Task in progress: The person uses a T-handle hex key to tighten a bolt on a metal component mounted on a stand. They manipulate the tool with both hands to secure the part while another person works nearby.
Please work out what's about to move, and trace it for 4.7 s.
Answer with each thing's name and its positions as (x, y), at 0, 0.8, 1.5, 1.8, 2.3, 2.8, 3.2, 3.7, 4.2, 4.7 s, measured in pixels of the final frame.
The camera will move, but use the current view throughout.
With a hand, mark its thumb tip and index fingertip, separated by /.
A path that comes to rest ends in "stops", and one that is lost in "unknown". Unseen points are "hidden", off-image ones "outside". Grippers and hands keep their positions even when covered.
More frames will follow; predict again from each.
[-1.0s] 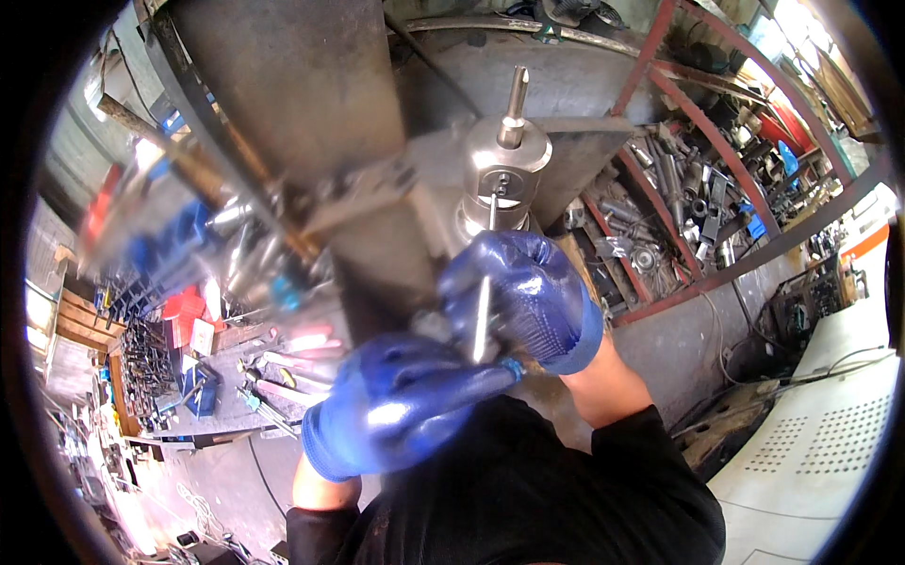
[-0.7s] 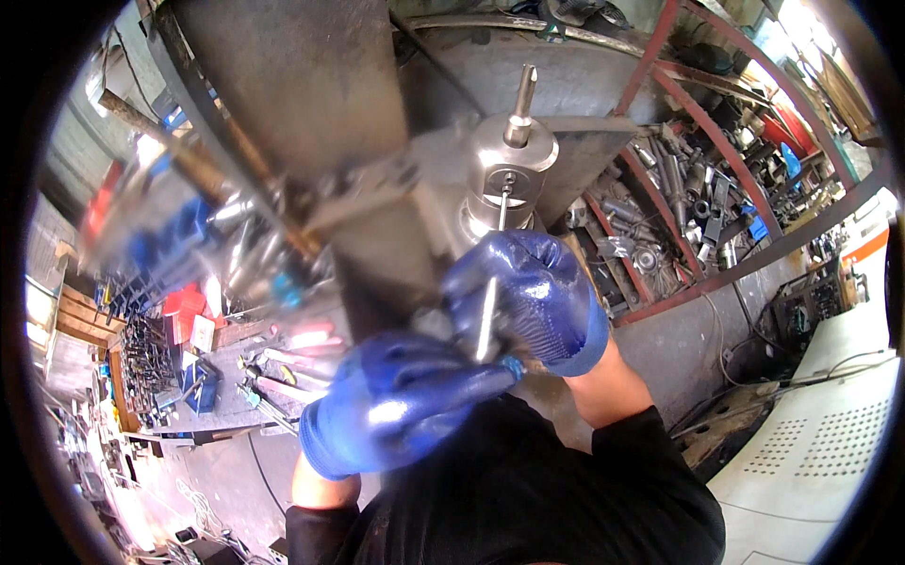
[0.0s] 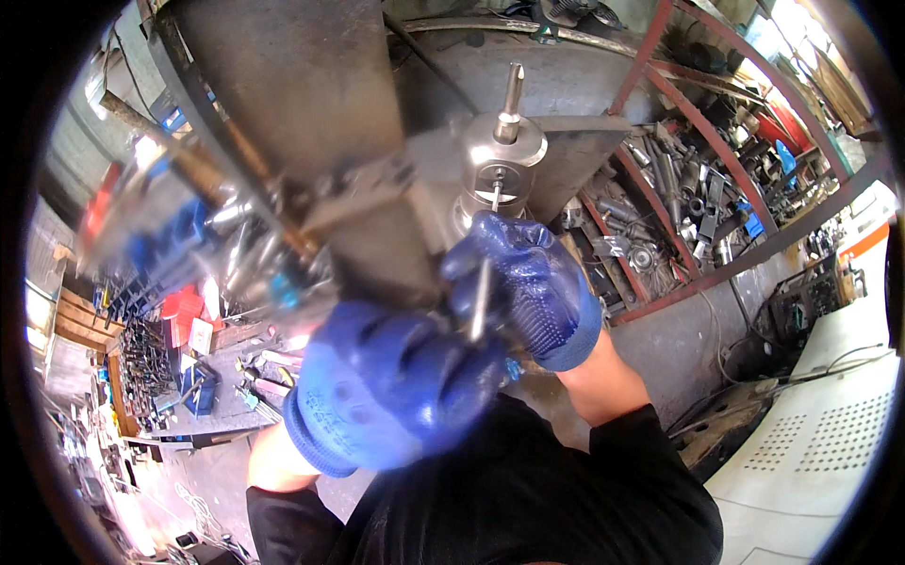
T-handle hex key: (484, 290) (495, 275) (519, 283) (537, 283) (506, 275) (512, 281) (516, 290) (524, 305) (507, 302) (505, 305)
left hand: (458, 380)/(491, 356) (502, 363)/(528, 324) (530, 399)/(558, 323) (540, 399)/(579, 323) (533, 362)/(539, 318) (540, 383)/(582, 333) (529, 389)/(543, 350) (531, 385)/(576, 362) (506, 409)/(554, 375) (495, 415)/(539, 384)
right hand: (496, 221)/(454, 256) (513, 96)/(497, 78) (508, 79)/(481, 85) (510, 82)/(482, 84) (509, 86)/(481, 88) (505, 106)/(486, 85) (507, 110)/(489, 89) stops

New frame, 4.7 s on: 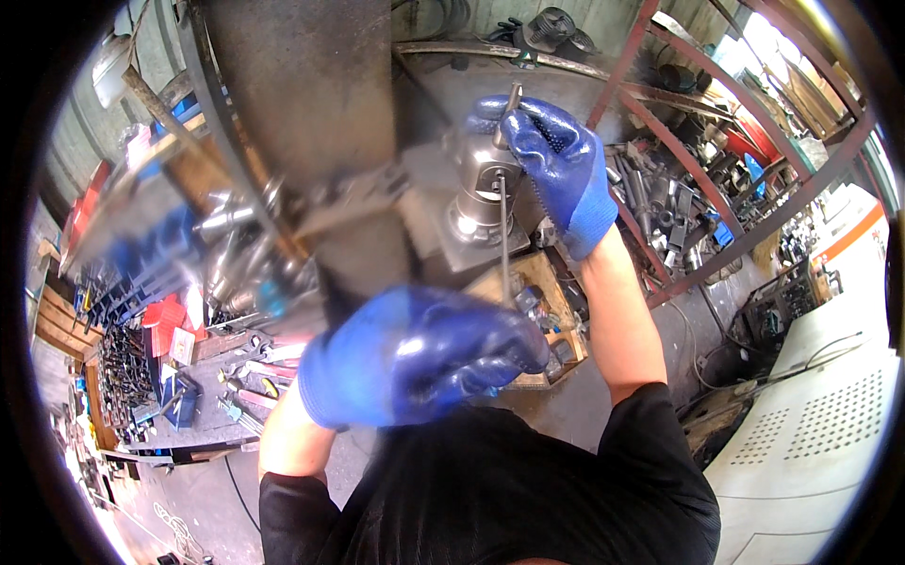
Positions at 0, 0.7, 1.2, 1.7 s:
left hand: (499, 383)/(540, 347) (503, 344)/(523, 313) (487, 352)/(525, 315) (517, 367)/(531, 320)

